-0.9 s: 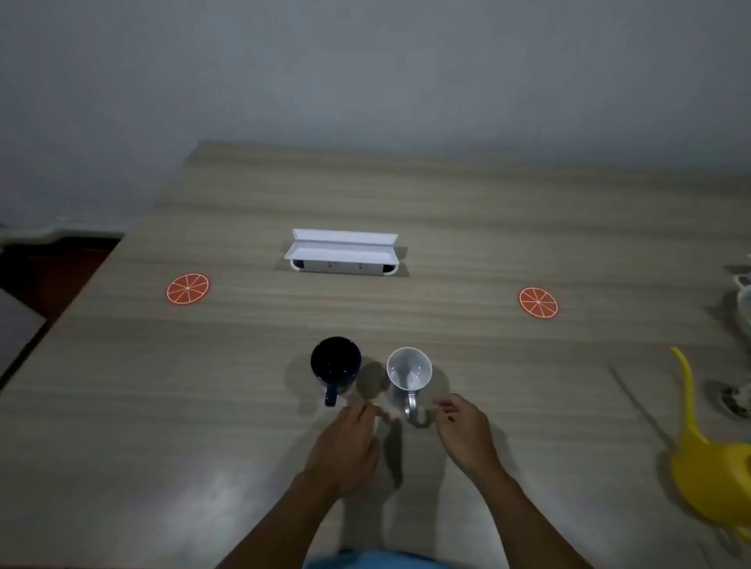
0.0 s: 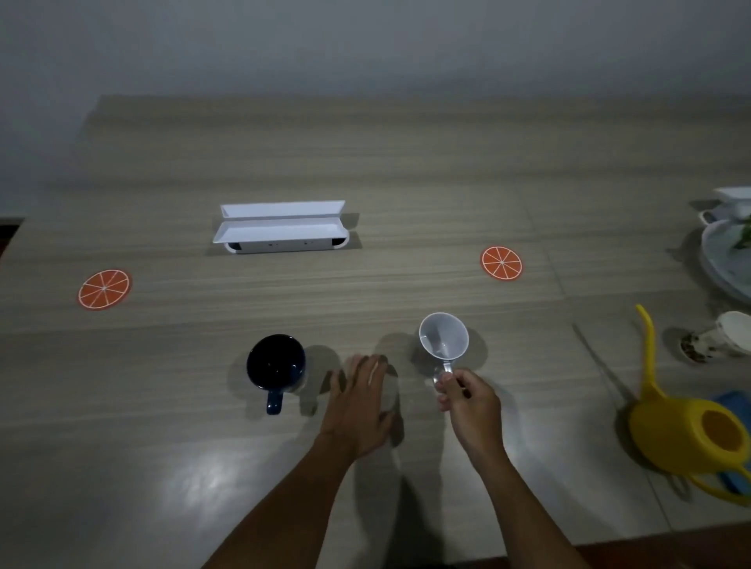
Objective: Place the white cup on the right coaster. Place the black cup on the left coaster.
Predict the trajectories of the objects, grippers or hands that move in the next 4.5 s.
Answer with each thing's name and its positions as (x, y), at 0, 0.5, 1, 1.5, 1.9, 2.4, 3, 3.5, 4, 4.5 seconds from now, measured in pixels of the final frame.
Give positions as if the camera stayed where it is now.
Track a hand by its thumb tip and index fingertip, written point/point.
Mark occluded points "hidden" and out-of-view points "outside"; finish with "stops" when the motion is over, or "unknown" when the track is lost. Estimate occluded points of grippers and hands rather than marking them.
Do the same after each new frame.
white cup: (442, 343) (510, 281) (519, 248) stops
left hand: (393, 411)/(381, 358) (443, 352)/(421, 317) (442, 354)/(421, 319) (441, 354)/(420, 319) (440, 354)/(420, 320) (439, 354)/(420, 320) (424, 382)/(406, 346) (320, 450)/(311, 426) (278, 412)/(274, 399) (250, 399)/(261, 405)
right hand: (446, 378)/(439, 388) (510, 308)/(502, 314) (526, 268)/(517, 279) (524, 265)/(516, 273) (526, 266)/(518, 272) (528, 266)/(520, 272) (486, 379)/(484, 366) (369, 424)/(377, 387) (323, 433)/(349, 381) (303, 433)/(335, 388)

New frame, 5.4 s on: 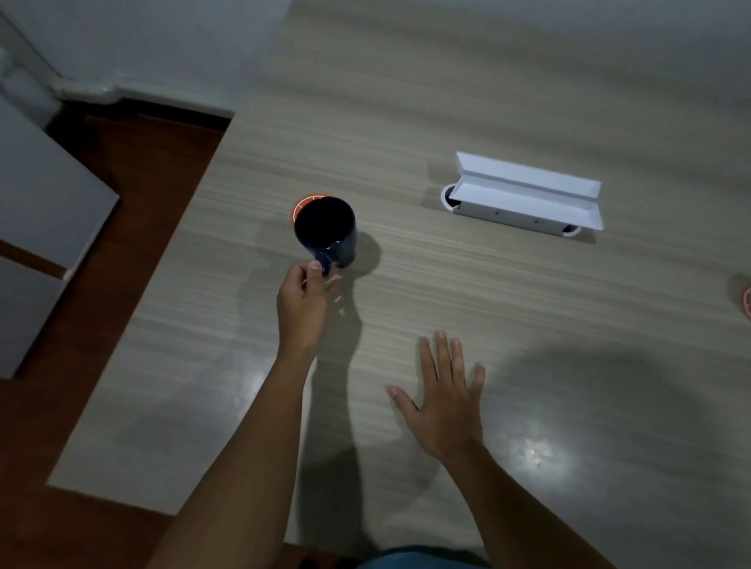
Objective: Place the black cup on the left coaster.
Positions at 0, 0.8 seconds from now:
black cup: (327, 231) (315, 191)
left hand: (312, 266)/(327, 274) (301, 216)/(313, 228)

